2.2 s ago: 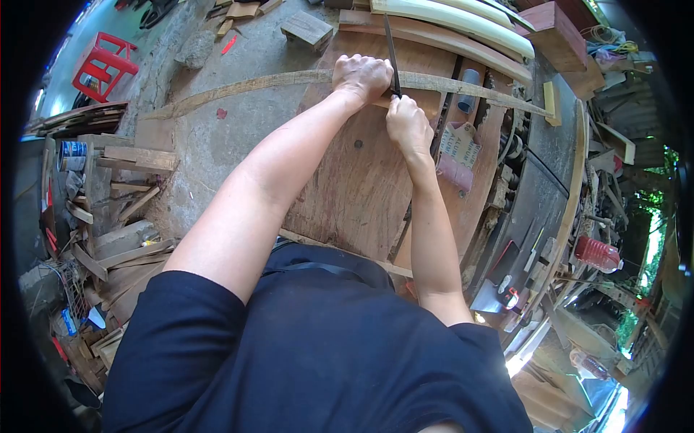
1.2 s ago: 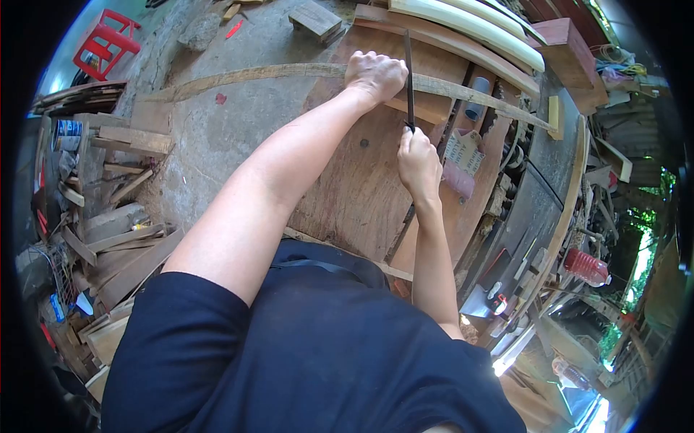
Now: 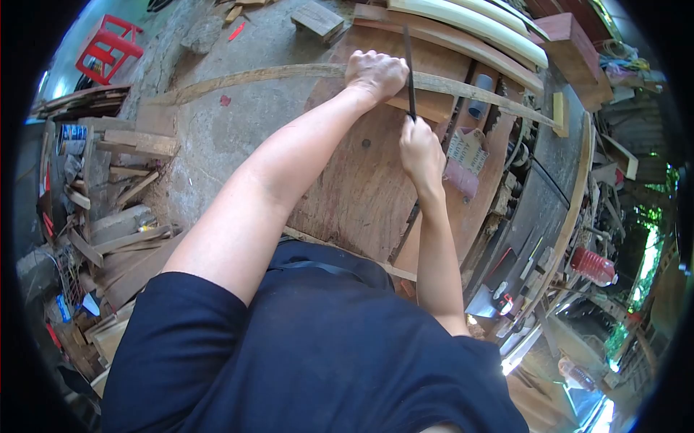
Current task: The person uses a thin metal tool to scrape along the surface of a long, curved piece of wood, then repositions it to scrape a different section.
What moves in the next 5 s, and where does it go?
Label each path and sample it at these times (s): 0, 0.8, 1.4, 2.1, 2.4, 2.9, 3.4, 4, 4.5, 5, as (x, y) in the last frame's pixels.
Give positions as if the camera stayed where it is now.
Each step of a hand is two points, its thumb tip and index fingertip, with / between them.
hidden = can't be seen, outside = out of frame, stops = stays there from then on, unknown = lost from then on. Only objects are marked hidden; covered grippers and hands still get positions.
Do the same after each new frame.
long thin metal file: (411, 79) (411, 74) (409, 64) (412, 86) (410, 61) (412, 78) (412, 79) (411, 59) (413, 77) (413, 84)
right hand: (408, 118)/(408, 128) (410, 112)/(411, 122) (411, 100)/(412, 111) (411, 127)/(410, 138) (413, 99)/(413, 109) (413, 115)/(411, 125) (411, 114)/(410, 126) (412, 94)/(412, 106) (411, 112)/(411, 123) (412, 126)/(411, 139)

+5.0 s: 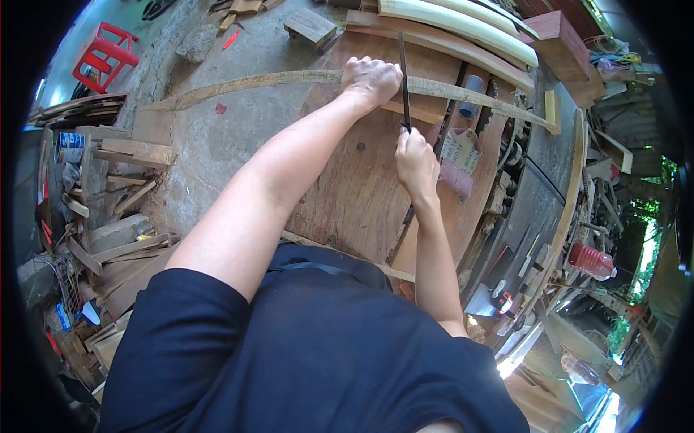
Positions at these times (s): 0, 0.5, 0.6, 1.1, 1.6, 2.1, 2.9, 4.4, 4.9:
long thin metal file: (404, 88) (402, 60) (403, 60) (404, 73) (403, 68) (409, 91) (407, 76) (406, 64) (405, 61)
right hand: (405, 129)/(405, 141) (405, 96)/(410, 111) (403, 95)/(408, 109) (408, 106)/(411, 117) (407, 102)/(411, 113) (411, 131)/(415, 144) (410, 109)/(413, 121) (408, 97)/(411, 108) (408, 97)/(411, 108)

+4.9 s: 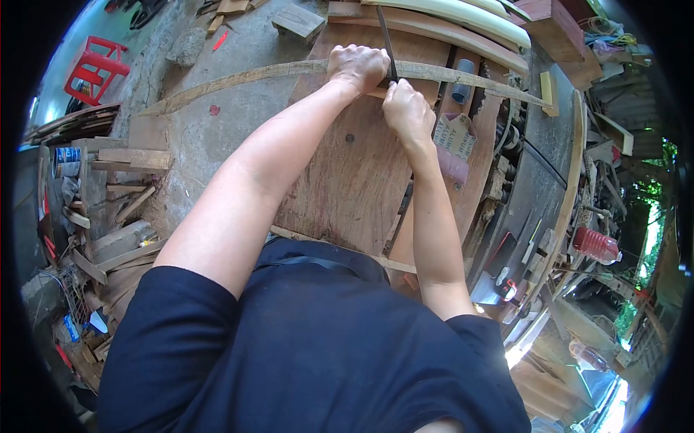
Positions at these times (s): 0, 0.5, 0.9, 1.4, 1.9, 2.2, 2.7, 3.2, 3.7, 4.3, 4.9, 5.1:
long thin metal file: (388, 48) (391, 64) (391, 61) (394, 73) (393, 67) (394, 72) (394, 74) (391, 56) (389, 50) (397, 76) (392, 52) (395, 68)
right hand: (394, 84)/(398, 95) (399, 103)/(403, 114) (397, 97)/(402, 107) (396, 110)/(399, 121) (398, 106)/(402, 117) (398, 115)/(401, 125) (398, 115)/(402, 126) (397, 94)/(400, 107) (395, 88)/(399, 97) (400, 118)/(403, 129) (398, 91)/(403, 101) (395, 104)/(398, 115)

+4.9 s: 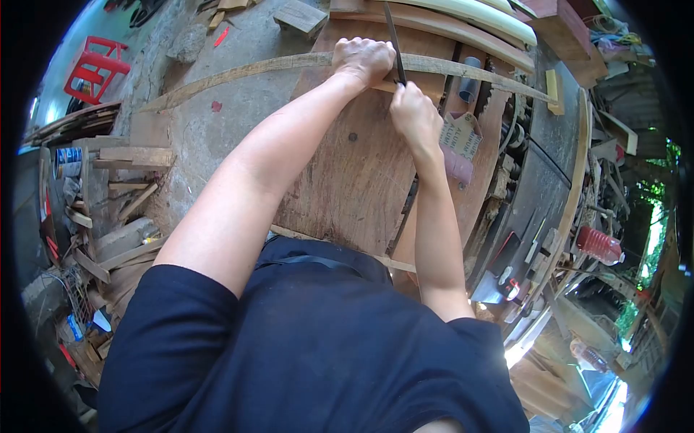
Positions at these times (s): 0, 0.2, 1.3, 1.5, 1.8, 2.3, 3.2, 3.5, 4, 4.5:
long thin metal file: (396, 49) (399, 66) (395, 41) (400, 68) (396, 50) (399, 67) (401, 72) (399, 59) (400, 69) (400, 64)
right hand: (402, 89)/(407, 100) (399, 103)/(402, 114) (399, 79)/(402, 89) (400, 106)/(403, 118) (402, 92)/(406, 101) (400, 112)/(404, 122) (402, 116)/(406, 127) (400, 98)/(404, 107) (400, 111)/(403, 120) (402, 106)/(406, 116)

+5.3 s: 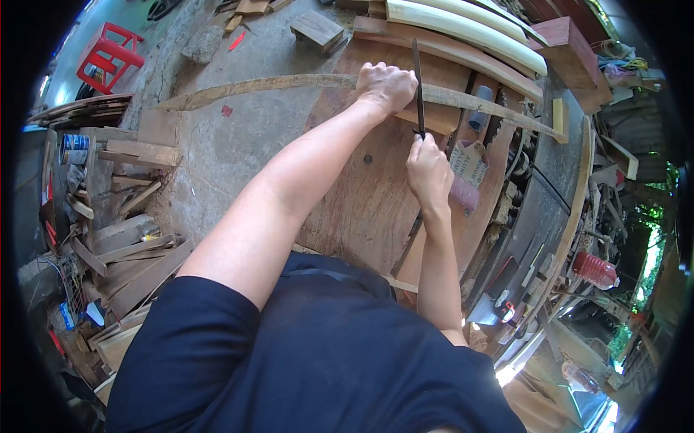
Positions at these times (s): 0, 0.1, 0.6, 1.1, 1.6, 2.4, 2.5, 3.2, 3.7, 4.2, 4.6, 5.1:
long thin metal file: (420, 93) (419, 80) (418, 70) (417, 70) (418, 74) (419, 70) (420, 87) (419, 71) (419, 76) (421, 95) (420, 84) (421, 94)
right hand: (417, 136)/(419, 146) (420, 119)/(422, 129) (419, 111)/(421, 121) (419, 107)/(421, 116) (418, 111)/(420, 121) (419, 108)/(422, 118) (418, 126)/(420, 135) (420, 110)/(422, 119) (419, 115)/(421, 125) (417, 136)/(419, 144) (419, 125)/(420, 134) (418, 132)/(419, 142)

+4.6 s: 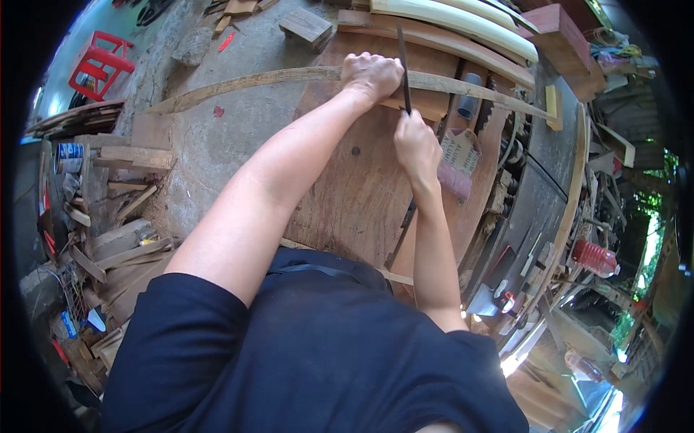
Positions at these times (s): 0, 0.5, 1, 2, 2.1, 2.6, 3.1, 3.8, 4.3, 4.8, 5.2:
long thin metal file: (404, 74) (406, 83) (406, 83) (403, 55) (404, 61) (406, 77) (406, 83) (407, 59) (404, 73) (445, 74) (433, 94)
long curved wooden strip: (335, 73) (334, 73) (335, 73) (335, 73) (334, 73) (334, 73) (335, 72) (334, 76) (359, 91) (373, 91) (379, 92)
left hand: (398, 61)/(383, 75) (398, 61)/(383, 76) (398, 62)/(383, 76) (400, 63)/(384, 77) (401, 62)/(386, 77) (399, 60)/(384, 75) (398, 57)/(382, 70) (402, 72)/(392, 72) (389, 102)/(396, 81) (395, 94)/(392, 89) (399, 105)/(405, 89)
right hand: (405, 115)/(408, 124) (405, 121)/(407, 131) (406, 126)/(408, 135) (405, 96)/(407, 107) (405, 99)/(408, 108) (405, 119)/(407, 130) (404, 118)/(407, 128) (405, 101)/(407, 109) (410, 110)/(409, 118) (436, 127)/(433, 130) (426, 144)/(423, 146)

